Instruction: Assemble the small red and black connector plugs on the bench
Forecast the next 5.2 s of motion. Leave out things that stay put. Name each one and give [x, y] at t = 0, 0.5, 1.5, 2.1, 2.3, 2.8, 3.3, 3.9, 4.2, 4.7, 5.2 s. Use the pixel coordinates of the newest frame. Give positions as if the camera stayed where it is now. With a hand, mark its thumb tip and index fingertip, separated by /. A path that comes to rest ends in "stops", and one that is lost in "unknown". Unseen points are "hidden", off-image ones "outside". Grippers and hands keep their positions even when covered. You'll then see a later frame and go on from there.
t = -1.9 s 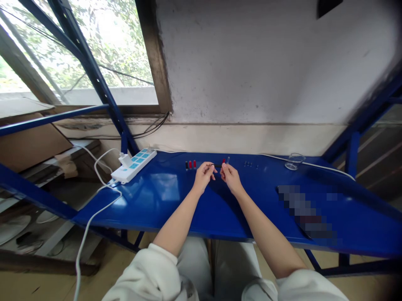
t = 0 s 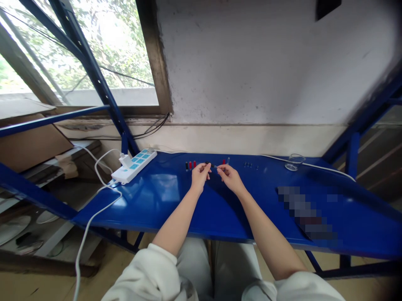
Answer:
black plug sleeve: [209, 166] [208, 165] [223, 164] stops
red plug sleeve: [195, 165] [195, 165] [195, 165] [195, 165] [195, 165] [202, 166] [216, 168] [208, 164] [208, 166] [223, 168] [224, 168]
clear plug insert: [216, 167] [230, 167] stops
clear plug insert: hidden hidden hidden hidden hidden hidden hidden [214, 167] [225, 170] [230, 168] [229, 169]
left hand: [210, 164]/[210, 168] [211, 165]/[208, 165] [224, 167]/[223, 167] [221, 170]/[217, 165] [207, 170]/[200, 158] [201, 166]/[204, 164] [213, 166]/[214, 169] [210, 163]/[208, 164] [211, 166]/[209, 165] [224, 170]/[223, 170] [224, 171]/[222, 171]
right hand: [219, 170]/[217, 169] [232, 172]/[231, 170] [228, 168]/[228, 169] [229, 170]/[231, 170] [226, 174]/[228, 176] [218, 170]/[218, 174] [222, 164]/[221, 175] [217, 169]/[216, 169] [226, 177]/[227, 177] [230, 173]/[231, 173] [229, 172]/[230, 173]

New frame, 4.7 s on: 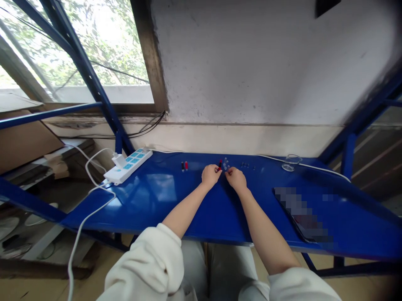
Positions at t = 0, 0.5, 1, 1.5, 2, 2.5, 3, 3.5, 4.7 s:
red plug sleeve: [187, 166] [187, 166] [187, 166] [191, 166] [210, 167] [206, 167] [200, 164] [220, 172] [220, 173]
clear plug insert: hidden hidden hidden hidden hidden hidden [209, 171] [228, 173] [226, 173]
left hand: [221, 171]/[220, 171] [220, 172]/[219, 172] [203, 174]/[195, 159] [190, 167]/[192, 163] [207, 167]/[208, 166] [202, 164]/[204, 166] [203, 164]/[202, 166] [221, 174]/[220, 174] [185, 166]/[181, 157]
right hand: [226, 173]/[227, 173] [225, 173]/[227, 173] [227, 174]/[229, 174] [216, 177]/[216, 179] [217, 165]/[216, 176] [212, 169]/[211, 171] [214, 175]/[214, 175] [229, 177]/[229, 177] [213, 180]/[221, 188]

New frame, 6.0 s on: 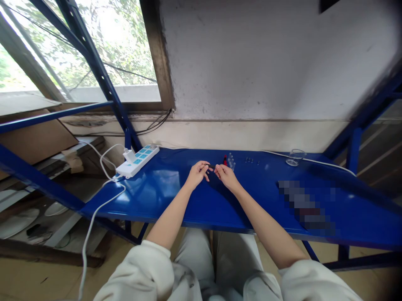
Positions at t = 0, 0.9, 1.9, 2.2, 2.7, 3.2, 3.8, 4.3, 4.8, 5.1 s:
black plug sleeve: [210, 169] [207, 168] [201, 160] [222, 167] [225, 170] [225, 168] [209, 158] [211, 160] [211, 159] [214, 161]
clear plug insert: hidden [211, 169] [219, 164] [233, 171] [233, 172] [234, 172] [229, 149] [219, 162] [220, 164] [220, 166]
left hand: [210, 165]/[209, 165] [205, 160]/[205, 172] [207, 159]/[205, 159] [226, 170]/[224, 170] [226, 173]/[223, 173] [225, 171]/[228, 168] [211, 159]/[211, 158] [210, 159]/[211, 159] [212, 159]/[211, 157] [216, 160]/[218, 158]
right hand: [217, 165]/[216, 173] [215, 167]/[213, 172] [223, 169]/[223, 169] [234, 173]/[235, 173] [233, 174]/[234, 175] [233, 174]/[234, 176] [227, 156]/[229, 157] [221, 168]/[223, 169] stops

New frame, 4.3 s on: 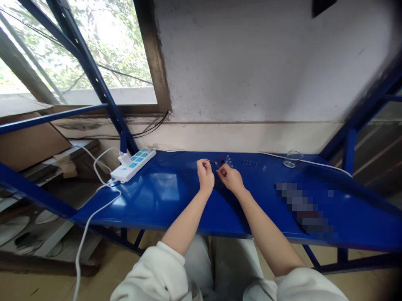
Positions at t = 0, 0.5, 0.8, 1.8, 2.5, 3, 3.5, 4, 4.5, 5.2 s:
black plug sleeve: [208, 163] [208, 162] [211, 165] [215, 164] [214, 163] [199, 162] [191, 164] stops
left hand: [208, 162]/[208, 163] [209, 162]/[209, 160] [214, 164]/[215, 161] [217, 165]/[218, 163] [218, 164]/[219, 165] [203, 166]/[201, 167] [193, 169]/[190, 169] [193, 169]/[189, 170] [214, 164]/[210, 153] [220, 173]/[224, 166]
right hand: [219, 171]/[220, 172] [219, 173]/[220, 174] [219, 173]/[220, 174] [219, 169]/[221, 171] [219, 170]/[219, 171] [218, 170]/[217, 171] [224, 165]/[223, 165] [237, 170]/[238, 166] [231, 174]/[234, 173] [230, 174]/[232, 173]

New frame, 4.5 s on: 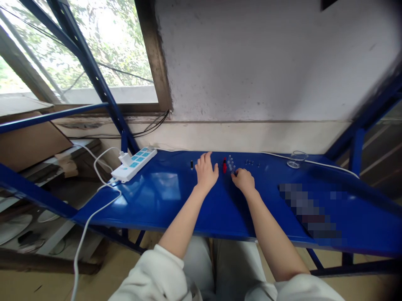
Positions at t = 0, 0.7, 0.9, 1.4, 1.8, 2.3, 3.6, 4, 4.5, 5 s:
red plug sleeve: [225, 169] [224, 169] [223, 171] [224, 170] [223, 166] [225, 170] [197, 165] stops
left hand: [215, 165]/[212, 153] [221, 174]/[225, 167] [221, 172]/[221, 172] [221, 170]/[222, 169] [220, 169]/[221, 163] [224, 171]/[225, 169] [181, 162]/[184, 165] [182, 162]/[185, 165] [181, 162]/[184, 165] [205, 166]/[208, 168]
right hand: [233, 174]/[235, 174] [232, 175]/[234, 174] [231, 174]/[234, 173] [228, 176]/[227, 176] [227, 176]/[226, 174] [226, 174]/[226, 173] [197, 170]/[198, 170] [196, 169]/[197, 169] [198, 171]/[199, 167] [233, 171]/[235, 175]

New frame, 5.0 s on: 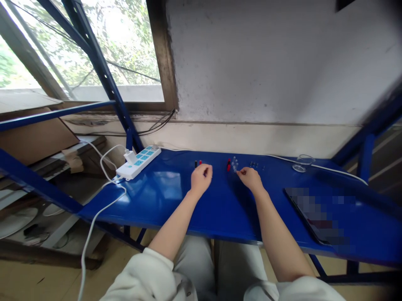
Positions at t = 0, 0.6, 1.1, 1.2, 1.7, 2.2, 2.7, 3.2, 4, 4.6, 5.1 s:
red plug sleeve: [229, 168] [228, 167] [227, 167] [230, 169] [228, 166] [230, 166] [228, 170] [225, 171] [207, 164] stops
left hand: [211, 167]/[213, 168] [227, 174]/[230, 164] [226, 168]/[226, 167] [228, 169]/[229, 168] [224, 166]/[224, 166] [229, 170]/[231, 161] [228, 171]/[230, 170] [220, 172]/[221, 174] [193, 161]/[195, 163] [194, 160]/[198, 162] [230, 175]/[232, 163]
right hand: [238, 173]/[239, 176] [236, 173]/[237, 171] [234, 172]/[236, 171] [234, 172]/[235, 171] [232, 174]/[233, 175] [231, 172]/[233, 174] [231, 173]/[230, 173] [226, 175]/[225, 175] [207, 169]/[207, 170] [213, 172]/[214, 170] [236, 170]/[237, 169]

